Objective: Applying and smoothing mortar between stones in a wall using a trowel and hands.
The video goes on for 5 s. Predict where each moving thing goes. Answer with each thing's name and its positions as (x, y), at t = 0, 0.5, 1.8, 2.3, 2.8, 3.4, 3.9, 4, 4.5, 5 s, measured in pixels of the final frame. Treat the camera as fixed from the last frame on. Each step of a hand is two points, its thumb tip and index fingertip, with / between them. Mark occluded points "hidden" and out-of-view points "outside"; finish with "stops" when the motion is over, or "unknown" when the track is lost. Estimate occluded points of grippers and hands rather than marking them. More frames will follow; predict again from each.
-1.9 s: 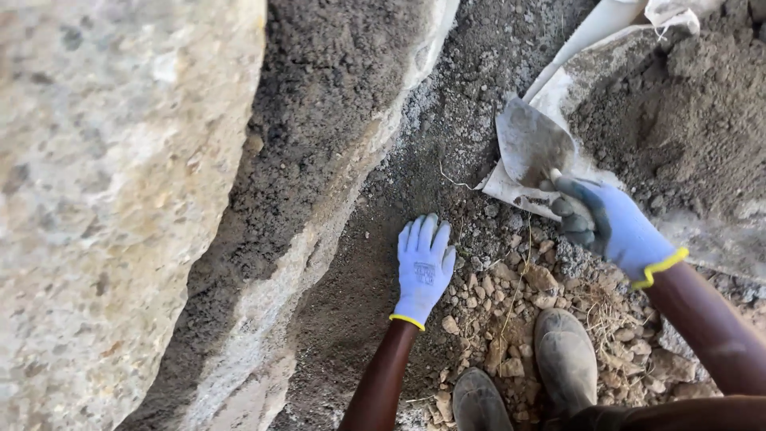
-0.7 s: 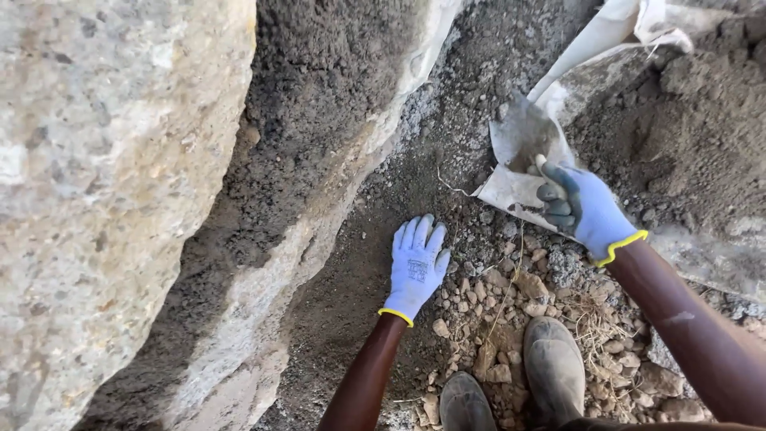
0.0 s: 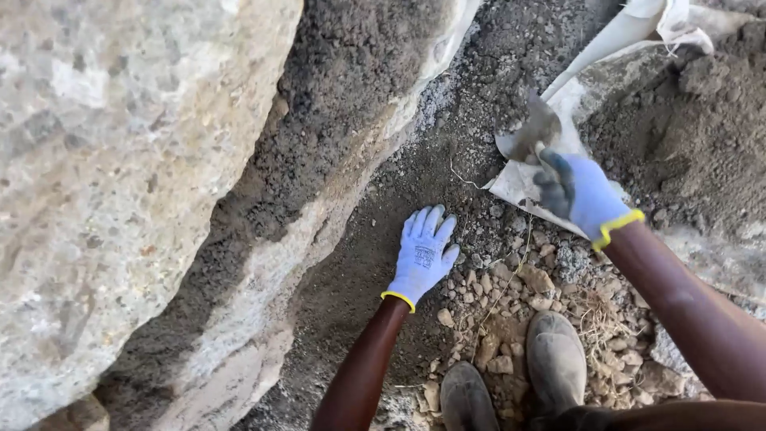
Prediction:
metal trowel with white handle: (534, 131) (519, 98) outside outside outside outside (680, 89) (638, 101) (567, 81) (519, 62)
right hand: (542, 138)/(538, 150) (525, 112)/(523, 125) outside outside outside outside (661, 180)/(670, 179) (634, 187)/(641, 179) (567, 113)/(562, 126) (501, 84)/(496, 97)

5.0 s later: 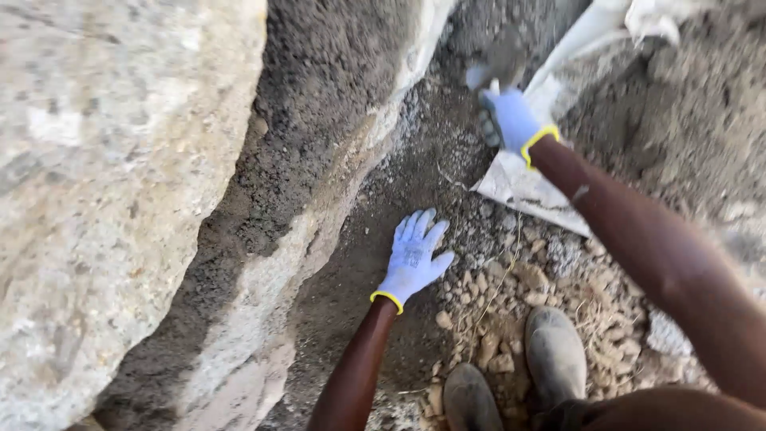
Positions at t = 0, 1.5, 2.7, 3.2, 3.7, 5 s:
metal trowel with white handle: (497, 65) outside outside outside (751, 69) (680, 126)
right hand: (480, 87)/(477, 100) outside outside outside (750, 161)/(748, 168) (680, 202)/(681, 210)

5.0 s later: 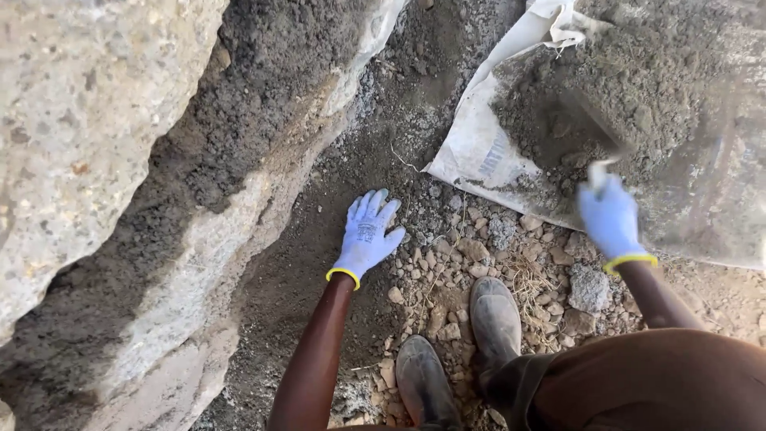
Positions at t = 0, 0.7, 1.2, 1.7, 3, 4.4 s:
metal trowel with white handle: (589, 123) (593, 110) (576, 93) (605, 103) (704, 78) (476, 34)
left hand: (402, 231)/(398, 205) (401, 231)/(398, 205) (401, 231)/(397, 205) (401, 231)/(397, 205) (400, 231)/(397, 205) (355, 234)/(338, 229)
right hand: (590, 187)/(591, 194) (596, 182)/(597, 190) (591, 163)/(595, 174) (593, 179)/(594, 190) (655, 147)/(655, 149) (470, 62)/(468, 64)

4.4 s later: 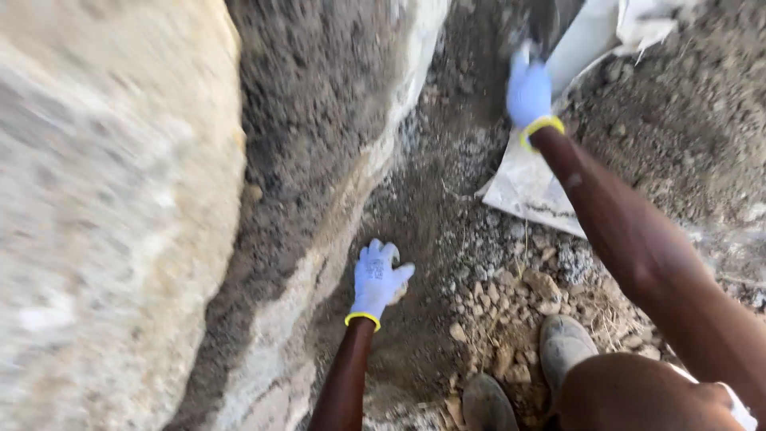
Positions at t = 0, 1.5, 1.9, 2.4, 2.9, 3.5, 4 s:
metal trowel with white handle: (534, 22) (532, 10) (556, 1) (498, 45) (467, 69) (476, 101) outside
left hand: (409, 267)/(392, 262) (409, 265)/(392, 256) (410, 266)/(391, 256) (407, 270)/(391, 256) (408, 262)/(390, 254) (415, 256)/(394, 250) (408, 251)/(395, 254)
right hand: (528, 56)/(527, 56) (529, 52)/(518, 79) (532, 66)/(525, 87) (498, 86)/(497, 115) (472, 101)/(465, 128) (493, 140)/(491, 163) (723, 173)/(703, 200)

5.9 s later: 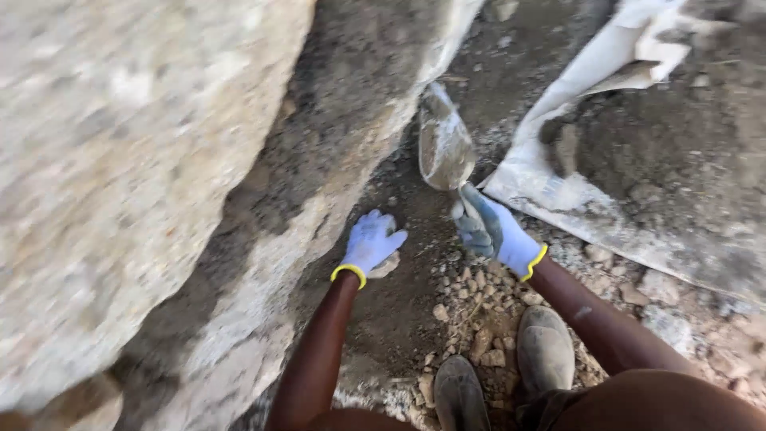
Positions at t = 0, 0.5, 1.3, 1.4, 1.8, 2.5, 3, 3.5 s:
metal trowel with white handle: (444, 144) outside (572, 170) (587, 153) (587, 153) (547, 180) (535, 196) (577, 168)
left hand: (407, 233)/(391, 232) (405, 242)/(390, 241) (407, 258)/(393, 246) (406, 260)/(393, 246) (405, 264)/(394, 245) stops
right hand: (472, 183)/(456, 207) (684, 208)/(682, 217) (595, 212)/(604, 233) (602, 205)/(609, 229) (605, 202)/(616, 227) (569, 237)/(575, 250) (564, 230)/(568, 222) (589, 226)/(590, 233)

